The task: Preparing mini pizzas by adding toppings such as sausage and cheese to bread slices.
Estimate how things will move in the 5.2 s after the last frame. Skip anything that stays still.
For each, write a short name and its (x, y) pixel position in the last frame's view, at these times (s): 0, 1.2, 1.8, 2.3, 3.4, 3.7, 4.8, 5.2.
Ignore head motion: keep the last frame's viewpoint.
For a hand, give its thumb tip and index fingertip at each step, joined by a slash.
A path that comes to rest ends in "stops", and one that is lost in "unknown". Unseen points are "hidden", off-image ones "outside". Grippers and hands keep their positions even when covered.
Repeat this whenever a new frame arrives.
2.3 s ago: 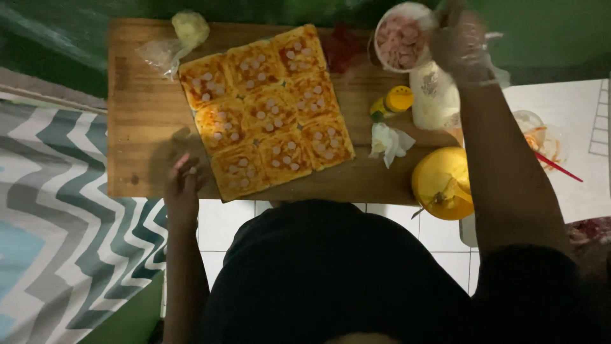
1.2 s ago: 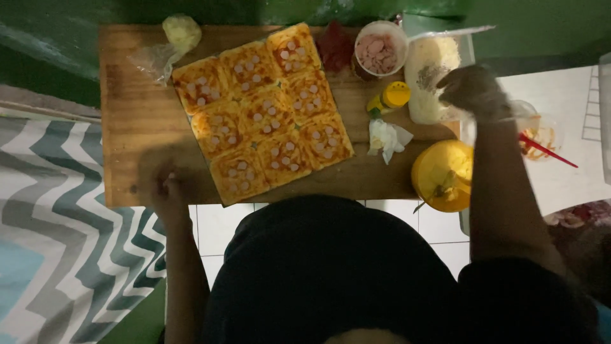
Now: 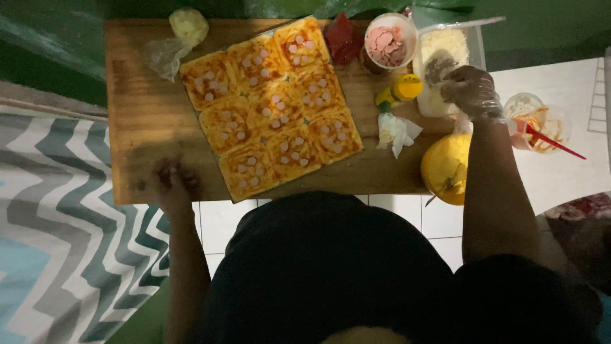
left hand: (173, 169)/(168, 161) (177, 167)/(172, 158) (176, 168)/(172, 160) (190, 161)/(181, 155) stops
right hand: (437, 101)/(435, 94) (462, 92)/(460, 80) (471, 93)/(464, 89) (406, 75)/(402, 54) (202, 76)/(202, 81) (210, 56)/(209, 55) (224, 53)/(228, 62) (219, 55)/(222, 61)

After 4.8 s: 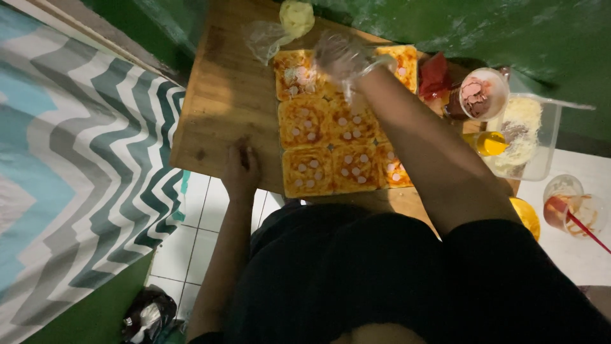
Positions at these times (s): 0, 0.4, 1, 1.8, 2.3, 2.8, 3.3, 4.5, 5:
left hand: (250, 148)/(244, 140) (250, 148)/(245, 140) (251, 148)/(246, 141) (256, 134)/(249, 127) (244, 142)/(232, 143) (242, 143)/(230, 143) (245, 144)/(232, 137) (245, 148)/(234, 141) (248, 148)/(240, 140)
right hand: (309, 50)/(309, 60) (313, 53)/(312, 60) (341, 66)/(336, 63) (338, 62)/(336, 62) (294, 60)/(297, 58) (307, 83)/(310, 65) (317, 58)/(321, 39) (390, 54)/(393, 56) (398, 71)/(398, 69)

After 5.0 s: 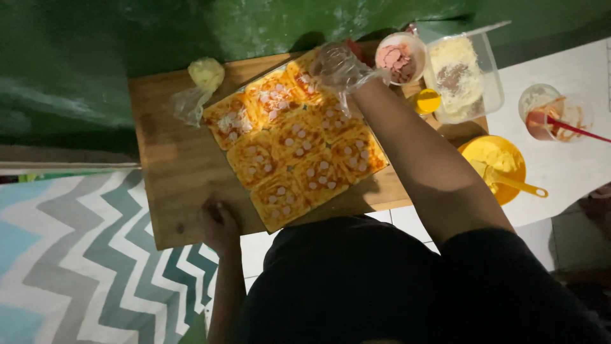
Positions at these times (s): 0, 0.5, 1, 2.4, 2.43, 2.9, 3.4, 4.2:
right hand: (325, 71)/(324, 69) (323, 63)/(320, 61) (468, 48)/(462, 50) (449, 63)/(445, 65) (432, 63)/(430, 65) (330, 75)/(323, 68) (334, 79)/(329, 76) (301, 58)/(301, 58)

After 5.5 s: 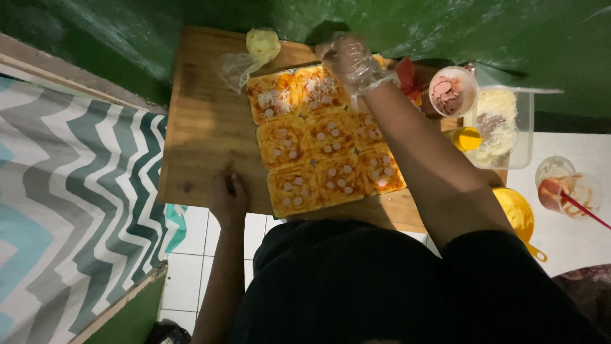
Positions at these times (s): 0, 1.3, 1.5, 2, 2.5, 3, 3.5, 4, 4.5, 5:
right hand: (321, 54)/(320, 57) (345, 96)/(337, 80) (487, 86)/(490, 72) (467, 130)/(463, 121) (462, 138)/(463, 132) (469, 129)/(470, 126) (465, 127)/(464, 124) (483, 131)/(485, 126) (492, 132)/(495, 137) (515, 105)/(505, 105)

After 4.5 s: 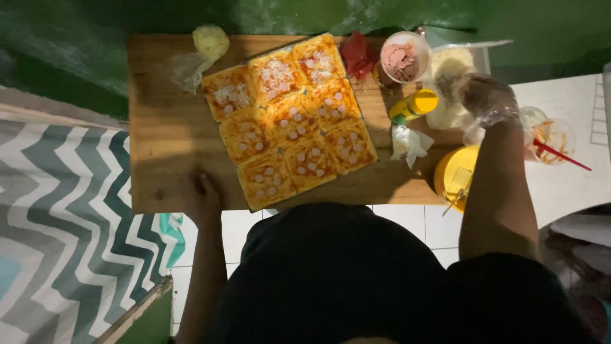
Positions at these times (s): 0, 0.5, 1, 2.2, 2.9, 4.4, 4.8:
right hand: (463, 94)/(467, 98) (473, 61)/(464, 63) (318, 66)/(316, 56) (343, 27)/(348, 37) (339, 84)/(339, 81) (440, 100)/(437, 95) (448, 100)/(453, 92)

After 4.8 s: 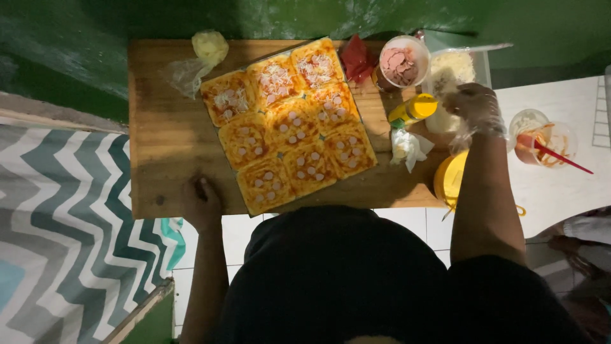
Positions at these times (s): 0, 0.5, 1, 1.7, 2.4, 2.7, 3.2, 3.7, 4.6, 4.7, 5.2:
right hand: (446, 101)/(450, 92) (476, 105)/(478, 99) (370, 96)/(364, 85) (341, 80)/(334, 78) (382, 95)/(349, 88) (394, 115)/(345, 91) (338, 101)/(341, 100) (341, 94)/(345, 90) (438, 102)/(436, 91) (438, 100)/(436, 94) (449, 95)/(448, 90)

